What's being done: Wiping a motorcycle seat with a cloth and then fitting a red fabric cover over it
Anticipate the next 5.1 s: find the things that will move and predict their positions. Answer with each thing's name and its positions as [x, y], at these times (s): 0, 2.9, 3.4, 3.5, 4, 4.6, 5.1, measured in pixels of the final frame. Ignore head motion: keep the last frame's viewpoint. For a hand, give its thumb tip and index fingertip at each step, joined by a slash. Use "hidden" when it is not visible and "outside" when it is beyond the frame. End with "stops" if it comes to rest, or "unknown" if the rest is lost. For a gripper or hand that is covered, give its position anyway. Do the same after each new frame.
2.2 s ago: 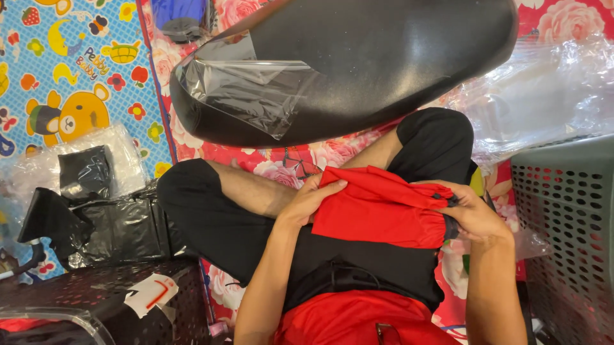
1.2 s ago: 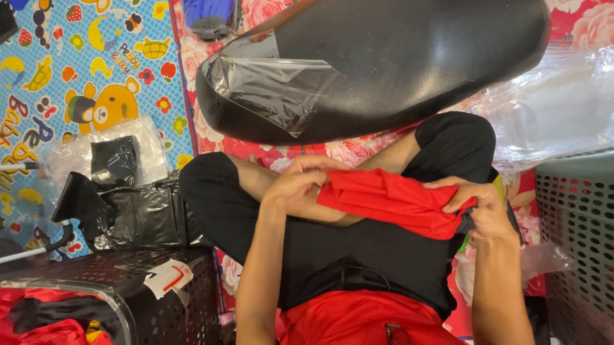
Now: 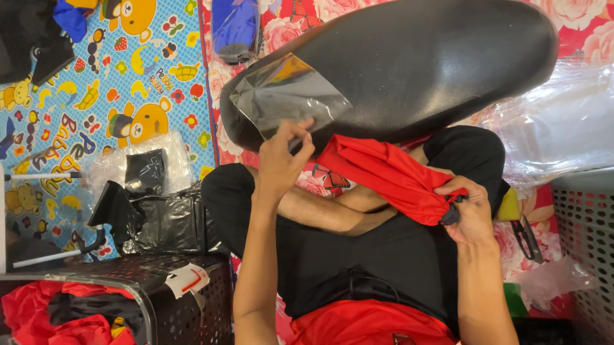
red fabric cover with dark trim: [393, 178] [437, 186] [422, 180] [416, 177] [408, 168] [373, 141] [370, 138]
clear plastic bag: [288, 98] hidden [319, 66] [317, 68] [320, 64] [321, 60] [319, 57]
right hand: [437, 191]/[436, 192] [483, 216]/[483, 198] [466, 214]/[465, 191] [460, 203]/[458, 186] [443, 192]/[437, 182] [405, 167]/[389, 163] [401, 167]/[381, 159]

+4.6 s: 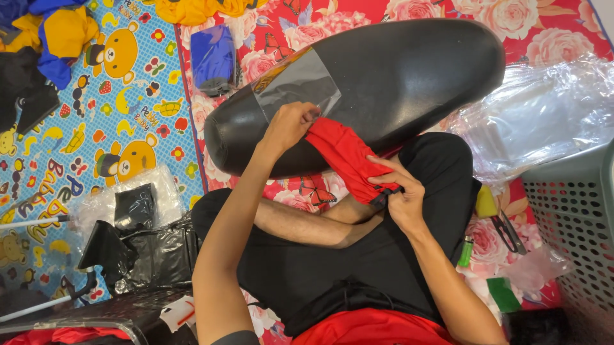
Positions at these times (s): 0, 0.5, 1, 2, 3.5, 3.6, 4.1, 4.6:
red fabric cover with dark trim: [351, 159] [348, 156] [351, 163] [345, 153] [329, 148] [333, 146] [329, 144] [323, 148]
left hand: [311, 123]/[317, 112] [304, 119]/[313, 117] [302, 120]/[309, 119] [300, 118]/[307, 115] [301, 110]/[307, 104] [299, 110]/[305, 105] [297, 115]/[296, 130] [297, 107]/[300, 101]
right hand: [384, 180]/[367, 178] [380, 180]/[360, 175] [389, 186]/[371, 181] [380, 173]/[371, 164] [340, 167]/[342, 159] [343, 164]/[345, 157] [340, 162]/[342, 155] [334, 163]/[338, 153]

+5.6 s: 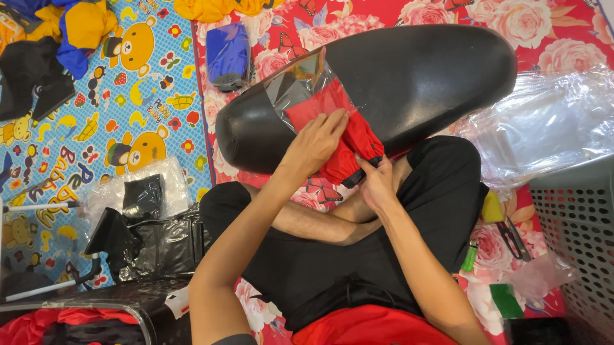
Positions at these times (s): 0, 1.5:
clear plastic bag: [308, 92] [328, 110]
left hand: [334, 131]/[347, 116] [357, 153]/[375, 138]
right hand: [353, 155]/[359, 143] [369, 155]/[371, 142]

